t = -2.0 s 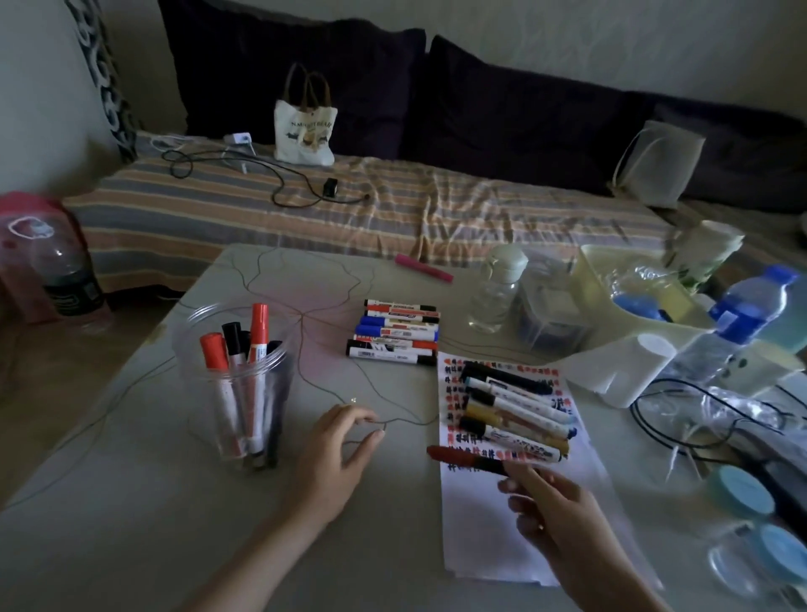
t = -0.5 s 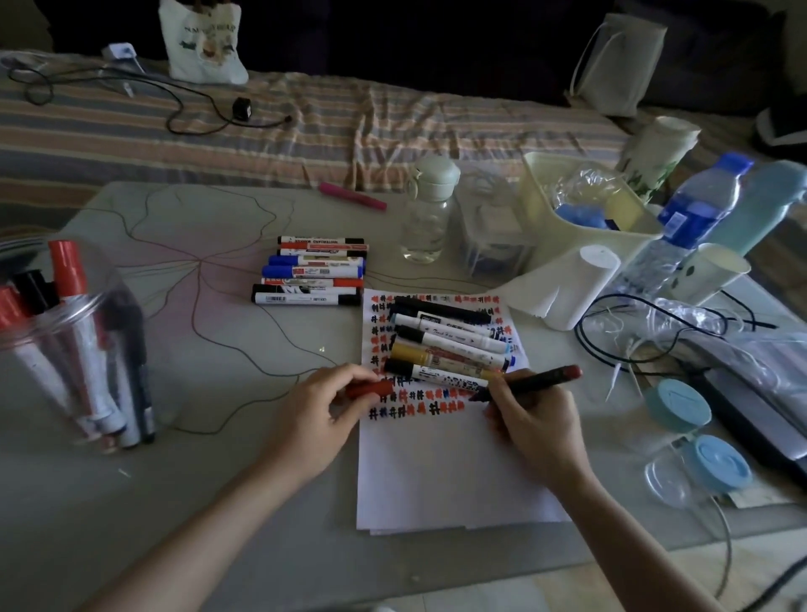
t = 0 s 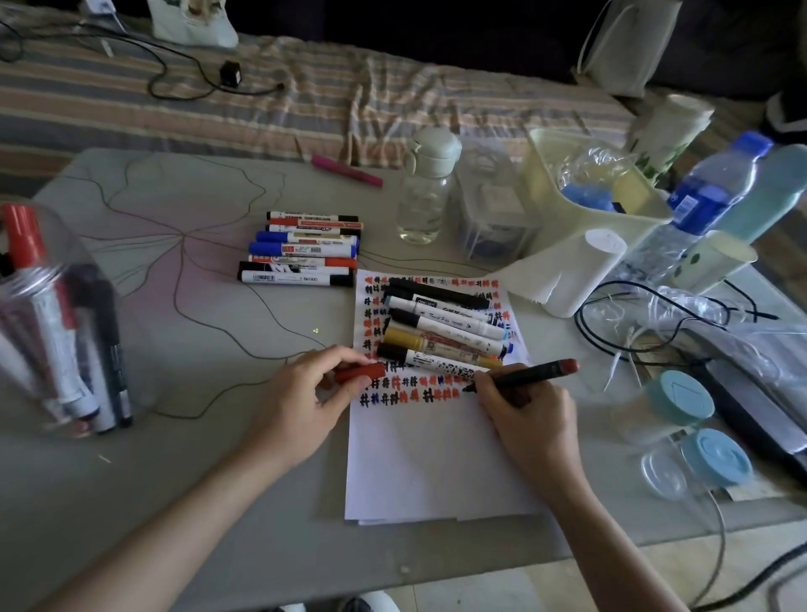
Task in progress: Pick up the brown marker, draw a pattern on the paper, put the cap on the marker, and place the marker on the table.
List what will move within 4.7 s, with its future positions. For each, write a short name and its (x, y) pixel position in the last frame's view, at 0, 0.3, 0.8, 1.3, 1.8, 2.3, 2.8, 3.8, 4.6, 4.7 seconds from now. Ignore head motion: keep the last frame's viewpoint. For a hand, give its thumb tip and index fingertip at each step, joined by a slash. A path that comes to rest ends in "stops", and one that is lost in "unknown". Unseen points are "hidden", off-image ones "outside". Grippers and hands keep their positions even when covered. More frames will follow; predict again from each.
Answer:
brown marker with dark barrel: (522, 376) (524, 376) (522, 377) (525, 380) (508, 359) (420, 377) (408, 371) (448, 338) (452, 321) (452, 321)
reddish-brown marker cap: (361, 372) (361, 373) (360, 373) (360, 373) (354, 384) (345, 382) (350, 379) (407, 329) (423, 310) (424, 310)
gray whiteboard marker: (448, 332) (448, 332) (448, 332) (448, 332) (448, 332) (448, 332) (448, 332) (448, 332) (434, 304) (378, 279)
left hand: (367, 382)/(374, 364) (368, 383)/(372, 365) (367, 382)/(372, 364) (366, 383)/(373, 365) (361, 389)/(366, 374) (348, 379)/(363, 372) (347, 378)/(362, 373) (327, 356)/(330, 344) (396, 337)/(401, 314) (379, 324)/(382, 302)
right hand: (482, 374)/(483, 391) (483, 374)/(485, 390) (480, 374)/(482, 390) (484, 383)/(487, 397) (478, 341)/(459, 353) (405, 358)/(401, 353) (378, 355)/(376, 375) (461, 346)/(468, 334) (457, 353)/(462, 309) (455, 354)/(463, 309)

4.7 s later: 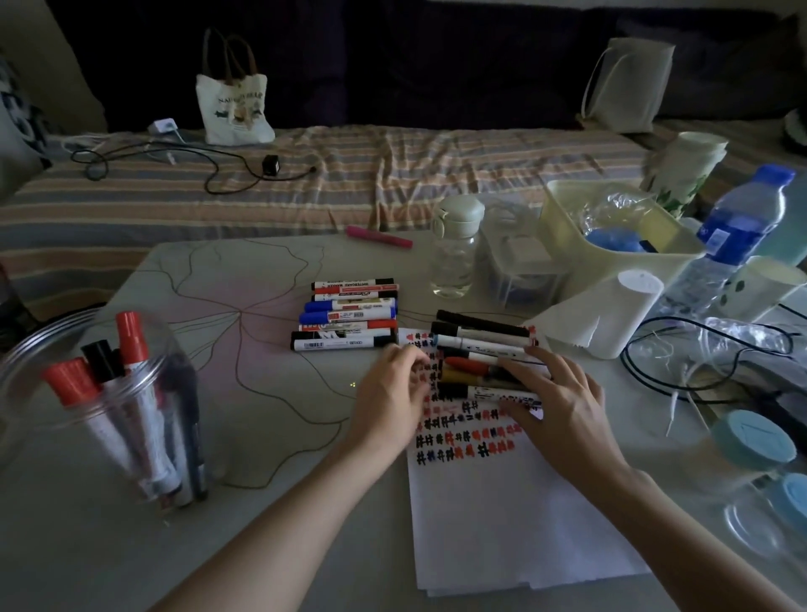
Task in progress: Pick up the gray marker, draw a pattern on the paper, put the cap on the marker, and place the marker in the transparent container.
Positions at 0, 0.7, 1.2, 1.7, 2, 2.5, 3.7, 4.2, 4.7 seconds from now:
gray whiteboard marker: (419, 338) (349, 352) (467, 512) (514, 513) (461, 550) (466, 545) (589, 396) (590, 414) (588, 415)
black marker cap: hidden hidden hidden (406, 506) (395, 516) (419, 535) (407, 440) stops
left hand: (424, 382)/(425, 360) (335, 365)/(327, 365) (445, 466)/(456, 489) (422, 510)/(439, 499) (410, 514)/(423, 510) (427, 513)/(419, 554) (422, 450)/(421, 427) stops
right hand: (502, 406)/(504, 360) (495, 405)/(491, 372) (432, 494)/(421, 453) (505, 480)/(488, 500) (472, 547)/(459, 561) (465, 551)/(460, 532) (531, 408)/(536, 435) (532, 423)/(539, 448) (533, 424)/(540, 449)

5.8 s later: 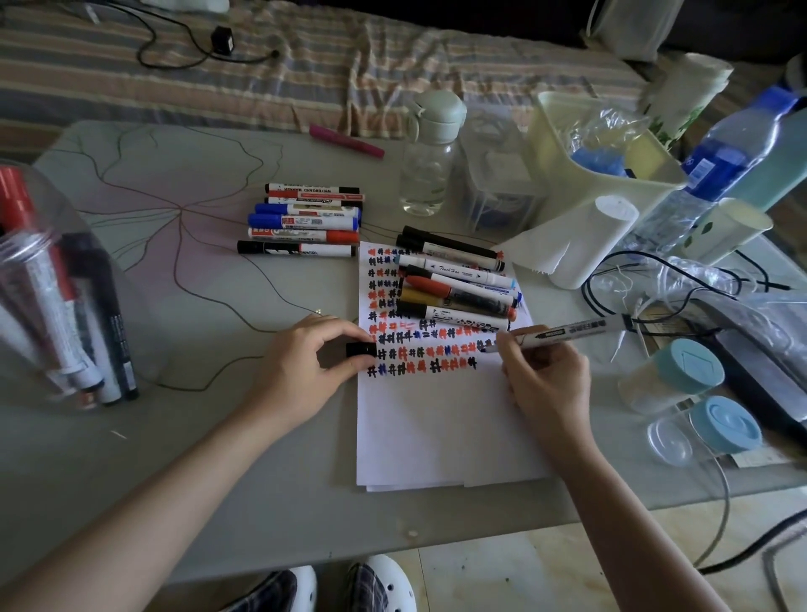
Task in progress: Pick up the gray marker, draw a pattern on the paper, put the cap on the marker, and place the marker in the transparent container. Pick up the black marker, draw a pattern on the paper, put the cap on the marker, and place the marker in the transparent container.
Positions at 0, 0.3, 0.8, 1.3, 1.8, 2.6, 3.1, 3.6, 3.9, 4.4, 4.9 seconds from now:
gray whiteboard marker: (562, 333) (576, 316) (492, 378) (453, 389) (429, 383) (308, 359) outside (4, 325) (56, 310) stops
black marker cap: (361, 350) (360, 338) (304, 383) (310, 388) (305, 387) (202, 343) outside outside outside stops
left hand: (374, 358)/(372, 339) (375, 349)/(375, 335) (293, 381)/(295, 390) (278, 373)/(303, 382) (289, 375)/(304, 382) (168, 346)/(155, 320) unknown
right hand: (501, 334)/(509, 372) (511, 313)/(507, 322) (413, 349)/(404, 385) (379, 364)/(371, 432) (339, 371)/(330, 408) (360, 390)/(347, 389) (201, 301)/(202, 276) (311, 358)/(295, 357) (360, 348)/(350, 344) (343, 313)/(332, 283) (301, 283)/(306, 243)

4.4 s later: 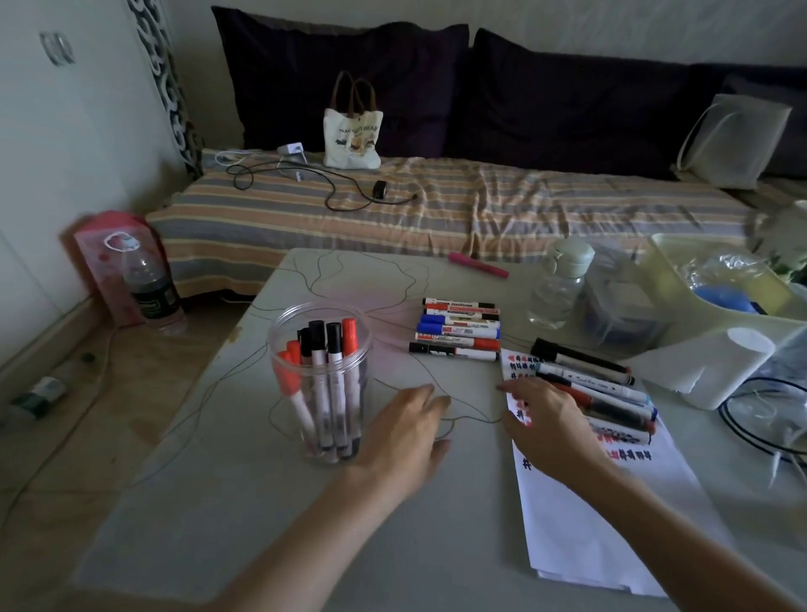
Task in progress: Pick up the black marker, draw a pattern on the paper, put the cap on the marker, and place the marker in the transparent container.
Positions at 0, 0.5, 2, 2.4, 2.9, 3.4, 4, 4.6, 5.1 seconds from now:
black marker with white barrel: (454, 351) (452, 362) (764, 523) (721, 515) (659, 522) (692, 529) (726, 431) (698, 448) (698, 448)
black marker cap: (419, 347) (419, 359) (665, 505) (615, 474) (606, 457) (553, 441) (526, 429) (528, 436) (528, 436)
left hand: (453, 429)/(449, 386) (451, 439)/(443, 400) (660, 483)/(663, 508) (626, 469)/(619, 472) (610, 458)/(614, 446) (574, 443)/(567, 426) (527, 437)/(528, 423) (531, 444)/(531, 430) (531, 445)/(528, 430)
right hand: (507, 410)/(495, 385) (460, 380)/(465, 349) (694, 480)/(680, 512) (715, 508)/(662, 499) (641, 521)/(638, 543) (671, 529)/(652, 487) (667, 430)/(663, 462) (643, 451)/(663, 487) (645, 453)/(672, 490)

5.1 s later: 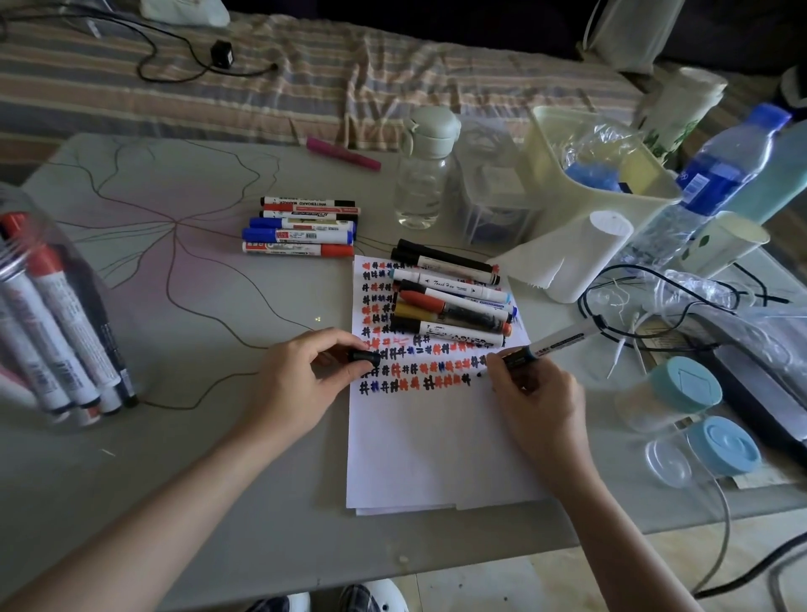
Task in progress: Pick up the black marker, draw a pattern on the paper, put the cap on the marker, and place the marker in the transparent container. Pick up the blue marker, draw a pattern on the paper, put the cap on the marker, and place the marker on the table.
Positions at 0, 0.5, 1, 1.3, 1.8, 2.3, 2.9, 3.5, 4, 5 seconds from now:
black marker with white barrel: (542, 348) (539, 348) (540, 349) (560, 336) (436, 369) (406, 365) (399, 366) (448, 337) stops
black marker cap: (364, 357) (364, 356) (366, 356) (344, 351) (324, 365) (325, 372) (321, 369) (396, 327) (405, 330) (403, 328)
blue marker with white barrel: (298, 236) (298, 236) (298, 236) (298, 236) (298, 236) (298, 236) (298, 236) (298, 236) (298, 236) (305, 254)
blue marker cap: (258, 235) (258, 235) (258, 235) (258, 235) (258, 235) (258, 235) (258, 235) (258, 235) (258, 235) (268, 262)
red-capped white marker: (298, 250) (298, 250) (298, 250) (298, 250) (298, 250) (298, 250) (298, 250) (298, 250) (297, 248) (311, 268)
left hand: (369, 366)/(368, 349) (369, 365)/(367, 347) (372, 363)/(369, 348) (348, 366)/(349, 346) (318, 367)/(326, 357) (322, 375)/(331, 364) (319, 374)/(326, 363) (324, 364)/(322, 335) (267, 273)/(268, 247) (284, 264)/(275, 251)
right hand: (494, 359)/(515, 395) (489, 359)/(505, 393) (494, 362)/(515, 398) (503, 337)/(501, 356) (393, 349)/(379, 364) (364, 356)/(355, 386) (350, 357)/(346, 372) (454, 352)/(455, 337) (439, 361)/(441, 336) (429, 375)/(428, 365)

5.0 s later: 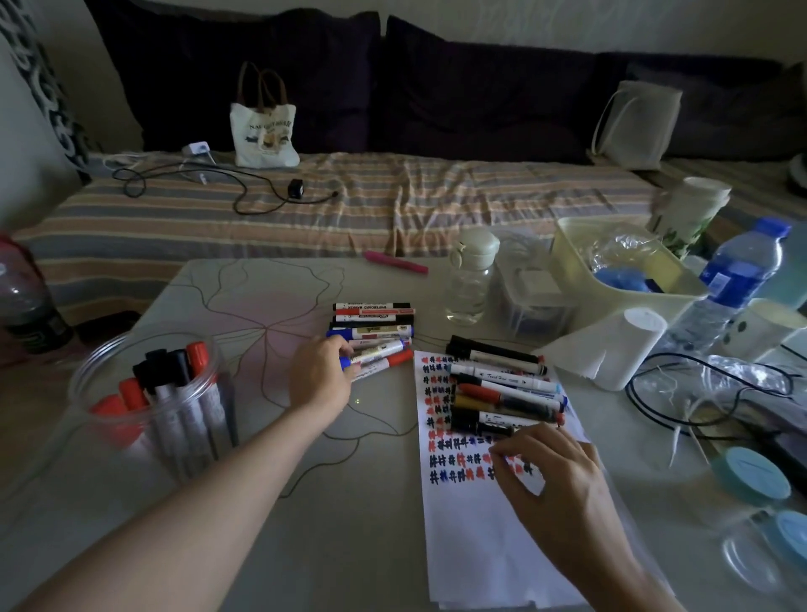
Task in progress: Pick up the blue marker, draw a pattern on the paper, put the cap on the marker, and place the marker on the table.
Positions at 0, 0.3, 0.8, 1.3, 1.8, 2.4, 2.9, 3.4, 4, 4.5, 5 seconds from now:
blue marker with white barrel: (373, 353) (453, 400) (488, 540) (559, 519) (627, 474) (592, 432) (585, 436) (590, 437) (591, 436) (516, 429) (472, 435)
blue marker cap: (344, 362) (399, 410) (435, 532) (401, 487) (417, 451) (418, 448) (418, 449) (419, 450) (420, 444) (412, 446) (409, 446)
left hand: (356, 362)/(349, 351) (430, 413)/(431, 399) (450, 538)/(462, 520) (415, 494)/(422, 481) (432, 464)/(429, 445) (427, 463)/(424, 441) (428, 463)/(425, 441) (427, 463)/(426, 441) (427, 455)/(426, 437) (422, 456)/(427, 432) (418, 451)/(426, 433)
right hand: (495, 466)/(494, 457) (503, 426)/(495, 415) (479, 524)/(470, 560) (549, 531)/(524, 500) (575, 464)/(560, 475) (552, 440)/(557, 466) (550, 446)/(565, 476) (552, 446)/(567, 476) (553, 448)/(567, 477) (484, 420)/(475, 438) (443, 426)/(439, 447)

